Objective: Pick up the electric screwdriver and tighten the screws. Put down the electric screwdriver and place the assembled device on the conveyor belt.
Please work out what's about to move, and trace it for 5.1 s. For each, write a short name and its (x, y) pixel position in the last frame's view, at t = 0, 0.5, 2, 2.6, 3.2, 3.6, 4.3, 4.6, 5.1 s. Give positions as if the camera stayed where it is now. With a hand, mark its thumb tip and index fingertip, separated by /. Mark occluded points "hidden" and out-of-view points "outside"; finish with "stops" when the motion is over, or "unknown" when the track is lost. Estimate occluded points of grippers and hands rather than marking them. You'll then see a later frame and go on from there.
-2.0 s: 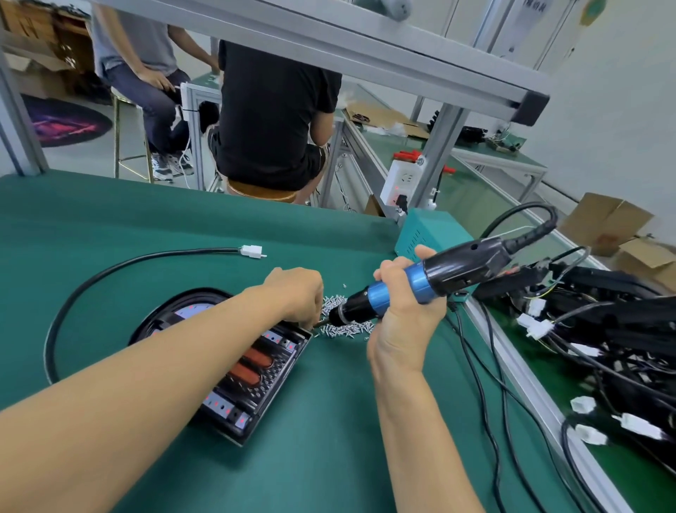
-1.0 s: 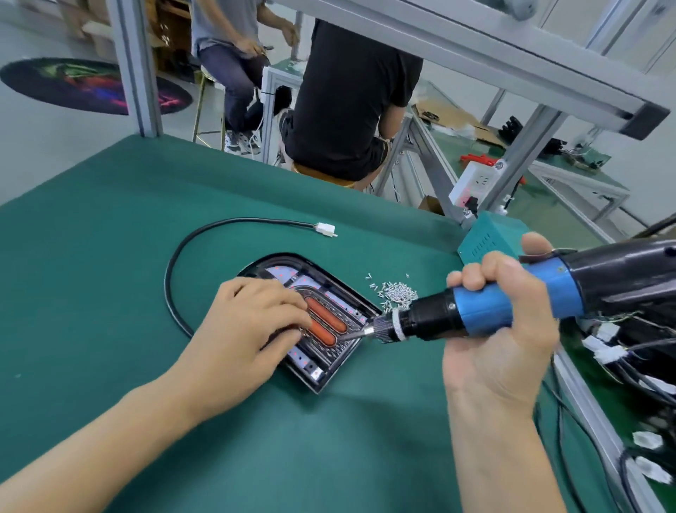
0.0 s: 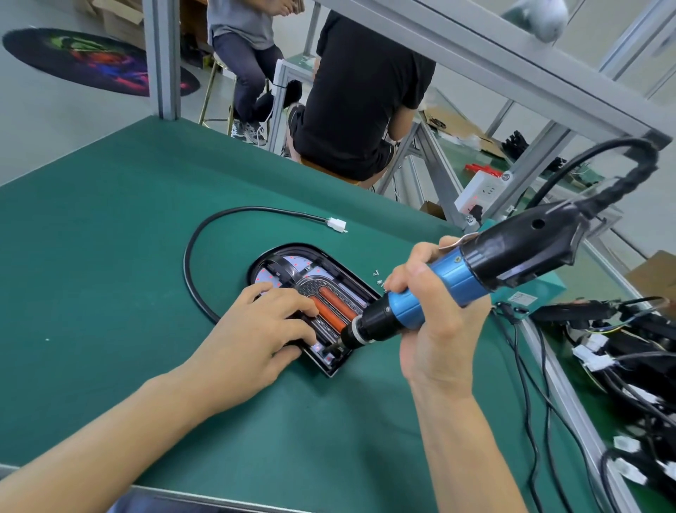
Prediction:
blue and black electric screwdriver: (456, 278) (453, 280) (631, 313) (515, 370) (510, 377) stops
black lamp assembly with orange strips and cable: (317, 305) (316, 304) (322, 302) (322, 302) (322, 302) (320, 306) (316, 289) (314, 290) (315, 279)
left hand: (295, 355)/(310, 350) (293, 357)/(309, 351) (296, 348)/(315, 348) (291, 349)/(312, 349) (285, 350)/(312, 345) (222, 297)/(237, 266) (212, 279)/(198, 286) (203, 268)/(199, 268) (246, 234)/(254, 214)
right hand: (409, 264)/(439, 247) (402, 267)/(431, 262) (597, 270)/(632, 279) (485, 345)/(517, 350) (477, 319)/(509, 316) (350, 292)/(369, 274) (337, 296)/(336, 294) (335, 296)/(335, 292) (336, 291)/(342, 277)

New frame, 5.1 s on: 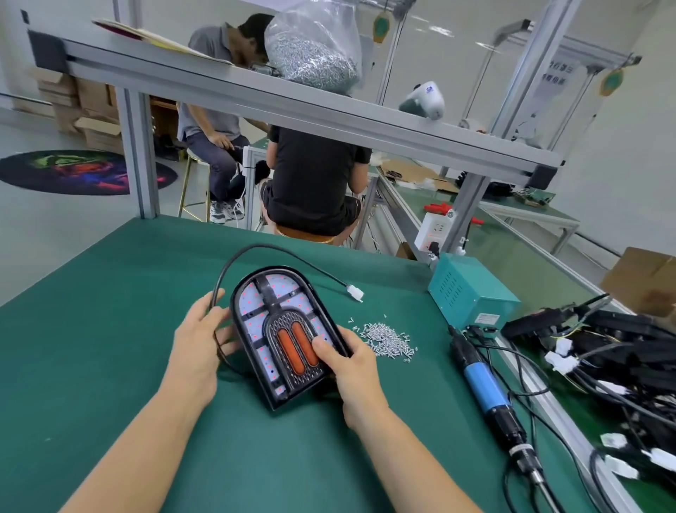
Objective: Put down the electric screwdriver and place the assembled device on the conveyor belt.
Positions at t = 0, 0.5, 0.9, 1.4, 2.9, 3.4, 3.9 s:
black lamp assembly with orange strips and cable: (287, 336) (271, 317) (282, 306) (295, 251) (654, 297) outside outside
left hand: (223, 308)/(228, 289) (242, 280)/(243, 259) (266, 269)/(274, 238) (259, 215)/(262, 196) (625, 294)/(586, 249) outside (660, 299)/outside
right hand: (310, 344)/(314, 330) (334, 281)/(325, 278) (342, 240)/(345, 222) (374, 243)/(367, 232) outside outside outside

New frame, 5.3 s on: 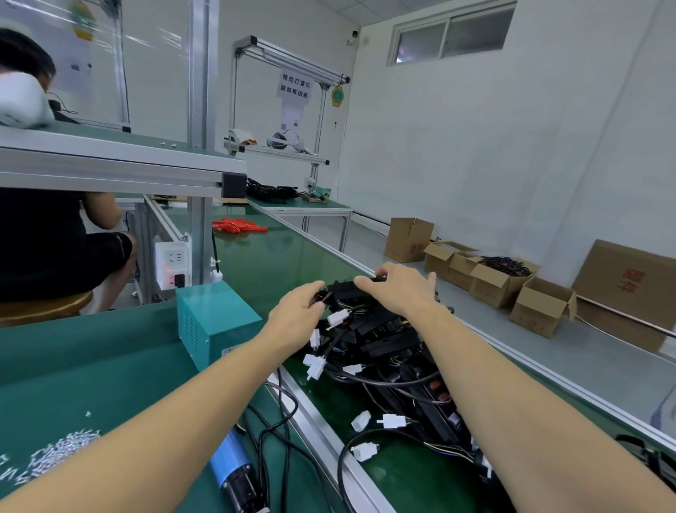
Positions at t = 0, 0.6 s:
left hand: (318, 300)/(324, 278) (86, 413)/(115, 386)
right hand: (357, 272)/(376, 272) (363, 293)/(381, 312)

